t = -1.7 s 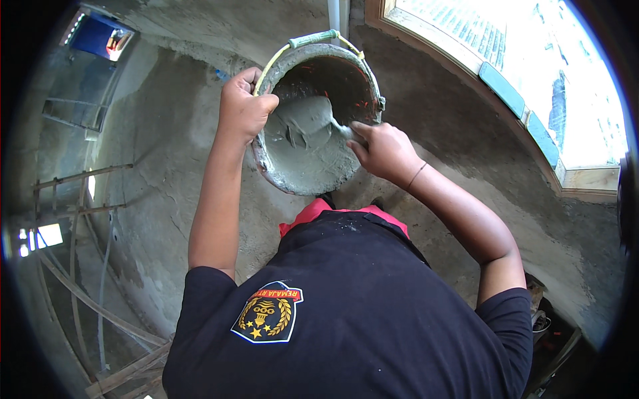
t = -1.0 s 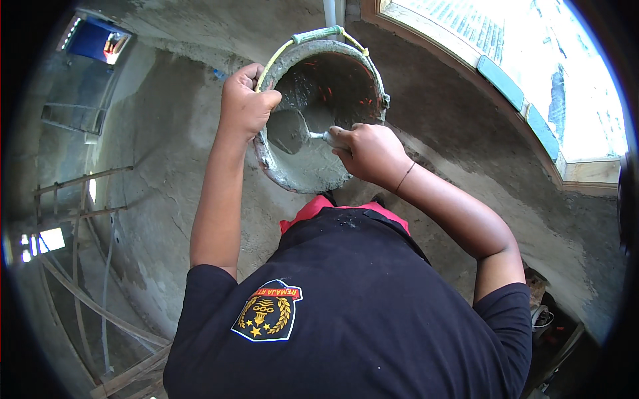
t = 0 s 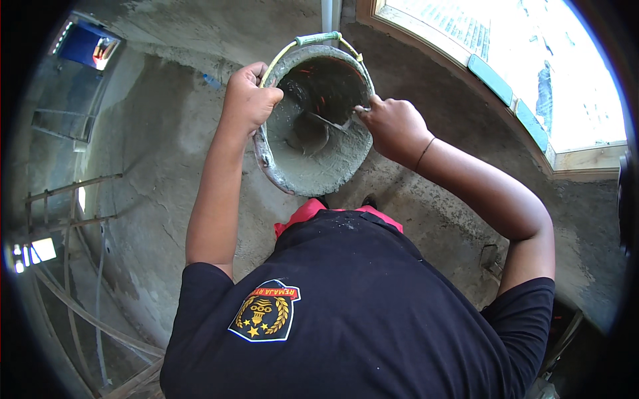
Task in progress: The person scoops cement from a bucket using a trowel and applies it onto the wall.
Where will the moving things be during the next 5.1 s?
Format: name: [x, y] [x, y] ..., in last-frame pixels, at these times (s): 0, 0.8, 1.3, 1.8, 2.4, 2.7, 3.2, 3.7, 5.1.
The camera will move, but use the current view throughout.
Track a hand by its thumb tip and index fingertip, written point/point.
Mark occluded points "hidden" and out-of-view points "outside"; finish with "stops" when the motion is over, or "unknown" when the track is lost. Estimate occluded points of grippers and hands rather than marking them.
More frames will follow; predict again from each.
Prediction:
cement bucket with yellow handle: [313, 120] [322, 120] [321, 117] [316, 118] [317, 111] [316, 113] [321, 114] [326, 115] [317, 116]
metal trowel: [332, 124] [346, 110] [355, 122] [373, 129] [376, 138] [351, 156] [335, 138] [331, 139] [356, 141]
left hand: [276, 93]/[272, 88] [286, 89]/[284, 84] [283, 87]/[281, 81] [281, 87]/[276, 83] [280, 84]/[274, 82] [282, 86]/[276, 83] [286, 87]/[279, 83] [291, 87]/[285, 80] [281, 95]/[274, 88]
right hand: [381, 126]/[360, 108] [404, 125]/[383, 104] [416, 134]/[397, 113] [425, 147]/[410, 122] [417, 163]/[408, 139] [395, 178]/[390, 154] [378, 157]/[372, 139] [373, 158]/[365, 142] [383, 174]/[386, 164]

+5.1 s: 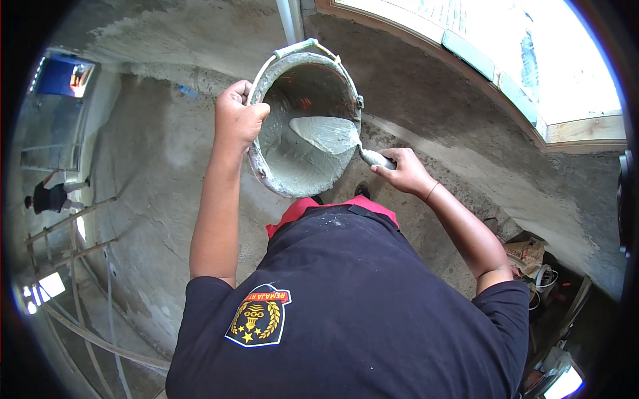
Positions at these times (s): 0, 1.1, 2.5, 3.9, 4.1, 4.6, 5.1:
cement bucket with yellow handle: [304, 124] [291, 124] [295, 130] [288, 143] stops
metal trowel: [344, 140] [344, 145] [351, 150] [385, 114] [387, 112] [384, 118] [386, 124]
left hand: [265, 108]/[257, 103] [257, 117]/[251, 114] [277, 133]/[271, 135] [278, 149]/[273, 152] stops
right hand: [375, 170]/[376, 158] [366, 180]/[374, 168] [365, 178]/[374, 171] [393, 130]/[403, 137] [394, 126]/[404, 135] [388, 132]/[401, 133] [389, 140]/[403, 142]

